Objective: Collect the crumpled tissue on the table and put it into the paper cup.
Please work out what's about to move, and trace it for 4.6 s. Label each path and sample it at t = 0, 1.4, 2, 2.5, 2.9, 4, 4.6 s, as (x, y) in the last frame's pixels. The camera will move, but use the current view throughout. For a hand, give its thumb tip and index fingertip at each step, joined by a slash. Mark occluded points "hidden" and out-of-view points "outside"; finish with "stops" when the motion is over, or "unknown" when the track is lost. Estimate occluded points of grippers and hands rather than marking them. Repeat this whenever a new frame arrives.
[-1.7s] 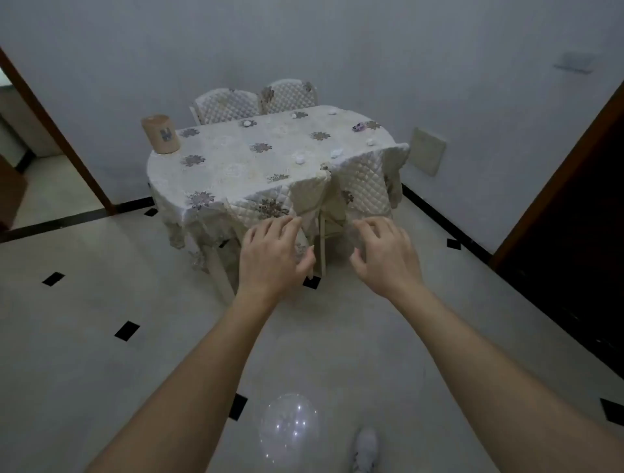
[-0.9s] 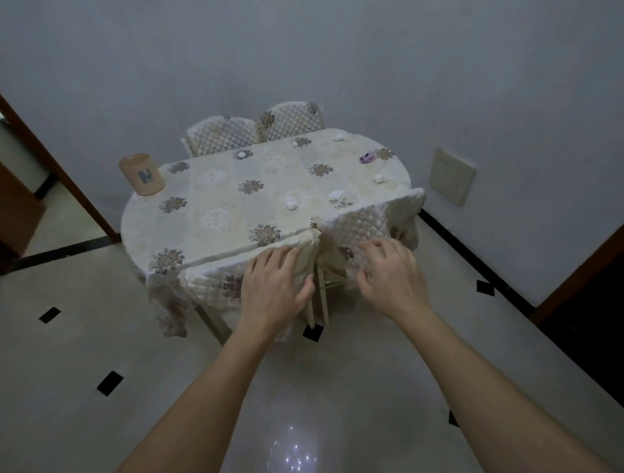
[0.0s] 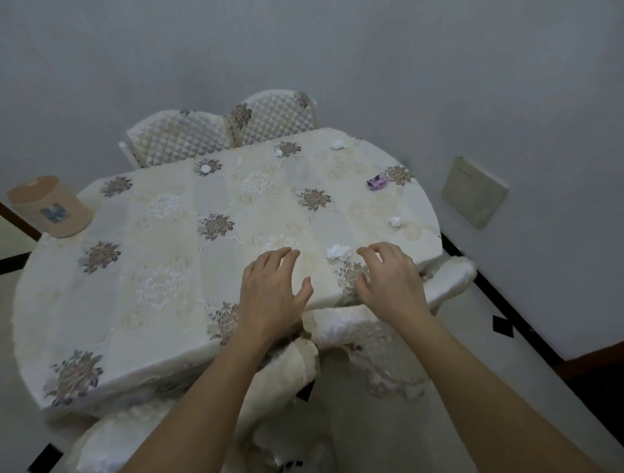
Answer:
crumpled white tissue: hidden (275, 265) (277, 247) (262, 215) (233, 228) outside outside
large crumpled white tissue: (338, 253) (336, 250) (329, 229) (317, 197) (288, 206) (49, 432) outside
left hand: (304, 281)/(293, 258) (278, 270)/(271, 259) (283, 250)/(277, 245) (271, 223)/(267, 212) (244, 234)/(240, 226) outside outside
right hand: (366, 278)/(364, 258) (339, 261)/(339, 249) (331, 236)/(332, 235) (318, 205)/(321, 205) (290, 215)/(294, 212) (64, 433)/(78, 424) outside

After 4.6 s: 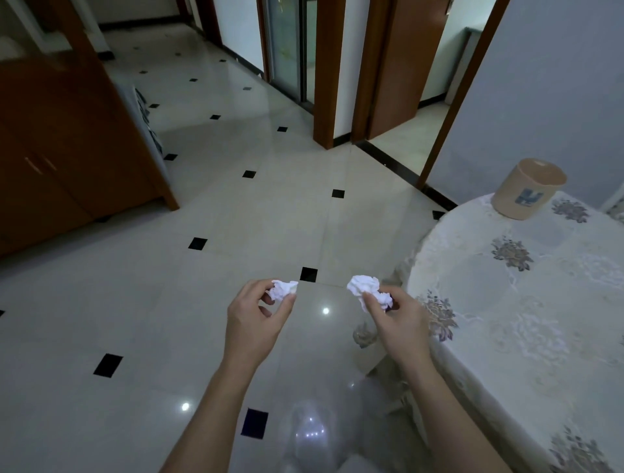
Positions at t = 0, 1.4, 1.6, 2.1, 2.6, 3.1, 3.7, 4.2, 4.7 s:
crumpled white tissue: (283, 290) (364, 118) (380, 100) (424, 84) (495, 75) (560, 88) (590, 119) (575, 142) hidden
large crumpled white tissue: (368, 290) (402, 136) (413, 117) (448, 104) (515, 95) (571, 103) (573, 118) (559, 137) (545, 138)
left hand: (290, 296)/(286, 291) (367, 124)/(366, 119) (381, 103)/(381, 101) (424, 86)/(424, 84) (495, 77)/(495, 76) (558, 91)/(560, 89) (582, 120)/(592, 119) (565, 141)/(581, 143) (567, 140)/(587, 153)
right hand: (368, 297)/(370, 301) (400, 134)/(402, 138) (411, 114)/(412, 118) (445, 104)/(445, 105) (512, 95)/(511, 98) (569, 103)/(564, 111) (566, 126)/(565, 133) (553, 141)/(552, 153) (558, 141)/(567, 153)

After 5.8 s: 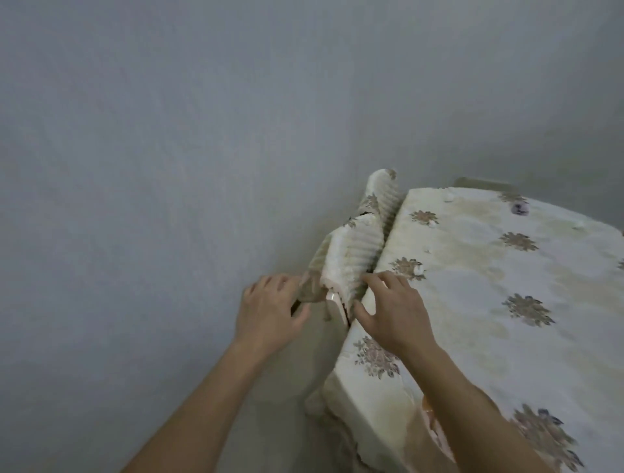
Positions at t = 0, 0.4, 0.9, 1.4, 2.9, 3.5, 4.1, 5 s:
small white tissue scrap: (427, 249) (427, 249) (427, 249) (427, 249) (427, 249) (427, 249) (432, 248) (451, 187)
small crumpled white tissue: (418, 270) (418, 270) (418, 270) (418, 270) (418, 270) (418, 270) (422, 268) (451, 211)
left hand: (307, 305)/(298, 285) (250, 294)/(241, 277) (246, 221)/(243, 207) (275, 198)/(275, 190) (425, 212)/(438, 213) (424, 244)/(433, 247) (431, 245)/(432, 247) (449, 185)/(449, 187)
right hand: (357, 305)/(364, 283) (292, 285)/(297, 268) (286, 221)/(293, 211) (305, 207)/(312, 201) (434, 232)/(447, 238) (415, 262)/(431, 269) (419, 262)/(422, 266) (450, 203)/(458, 210)

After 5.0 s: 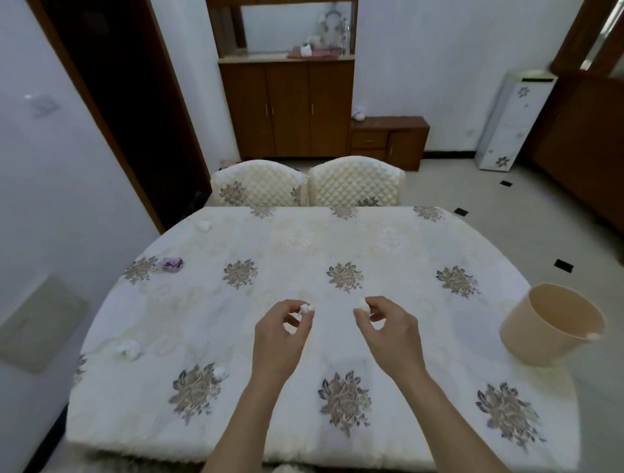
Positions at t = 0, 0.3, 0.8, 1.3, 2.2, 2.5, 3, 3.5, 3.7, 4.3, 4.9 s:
small white tissue scrap: (306, 309) (342, 323) (488, 381) outside outside outside outside (581, 198) (574, 222) (609, 296) hidden
small crumpled white tissue: (368, 310) (405, 328) (550, 408) outside outside outside outside (590, 198) (569, 210) (591, 263) hidden
left hand: (310, 310)/(312, 311) (347, 325)/(348, 328) (495, 385)/(496, 388) outside outside outside outside (587, 195)/(588, 197) (580, 217)/(578, 219) (619, 292)/(610, 295) (613, 292)/(590, 296)
right hand: (360, 310)/(364, 301) (399, 330)/(404, 320) (579, 449)/(590, 450) outside outside outside outside (596, 199)/(596, 204) (575, 212)/(570, 212) (602, 263)/(584, 264) (597, 275)/(570, 272)

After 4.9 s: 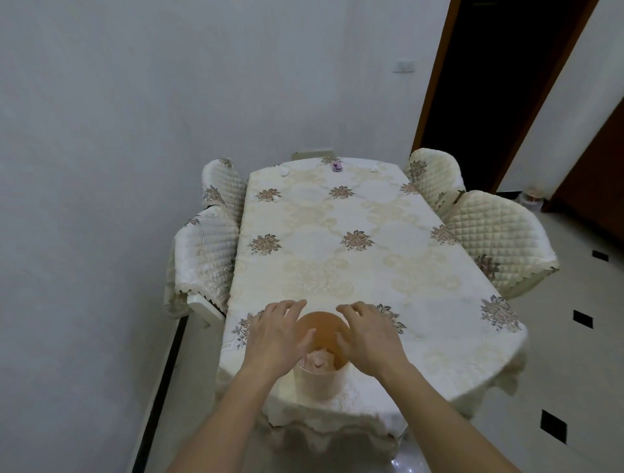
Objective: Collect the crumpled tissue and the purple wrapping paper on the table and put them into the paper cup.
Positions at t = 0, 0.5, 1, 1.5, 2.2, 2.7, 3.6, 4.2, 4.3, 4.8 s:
left hand: (313, 327)/(303, 299) (361, 286)/(353, 260) (509, 336)/(506, 310) outside outside outside (609, 176)/(599, 169) (561, 138)/(547, 137) (551, 137)/(537, 135) (492, 119)/(481, 117)
right hand: (340, 331)/(339, 308) (386, 291)/(391, 266) (570, 369)/(585, 348) outside outside outside outside (577, 141)/(571, 137) (566, 137)/(559, 134) (503, 116)/(497, 113)

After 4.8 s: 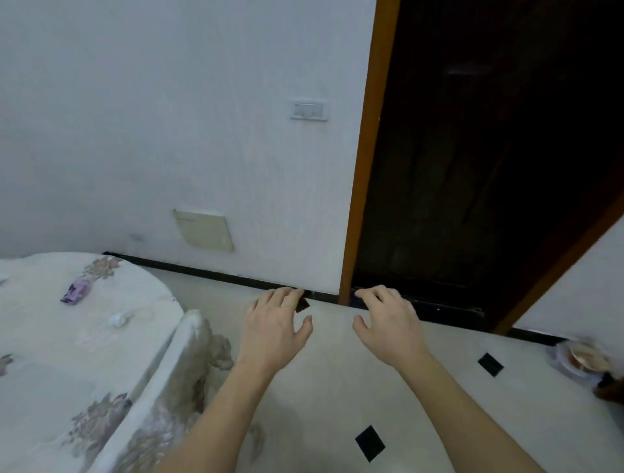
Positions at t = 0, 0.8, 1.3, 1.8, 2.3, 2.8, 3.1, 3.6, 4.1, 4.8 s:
crumpled white tissue: (119, 319) (119, 319) (119, 319) (119, 319) hidden hidden hidden (111, 324) (101, 324) (13, 265)
purple wrapping paper: (77, 291) (77, 291) (77, 291) (77, 291) (77, 291) (77, 291) (77, 291) (71, 295) (71, 292) outside
left hand: (308, 319)/(299, 296) (253, 210)/(244, 203) (217, 182)/(204, 180) (155, 196)/(141, 199) (89, 215)/(71, 220) (87, 263)/(76, 280) (113, 295)/(101, 312) (123, 313)/(107, 327) (109, 317)/(99, 324) (22, 259)/(7, 267)
right hand: (356, 314)/(357, 292) (282, 204)/(280, 197) (237, 180)/(234, 177) (173, 185)/(166, 184) (98, 197)/(87, 198) (72, 246)/(55, 253) (74, 269)/(53, 276) (83, 290)/(73, 290) (74, 288)/(81, 285) (4, 242)/(16, 246)

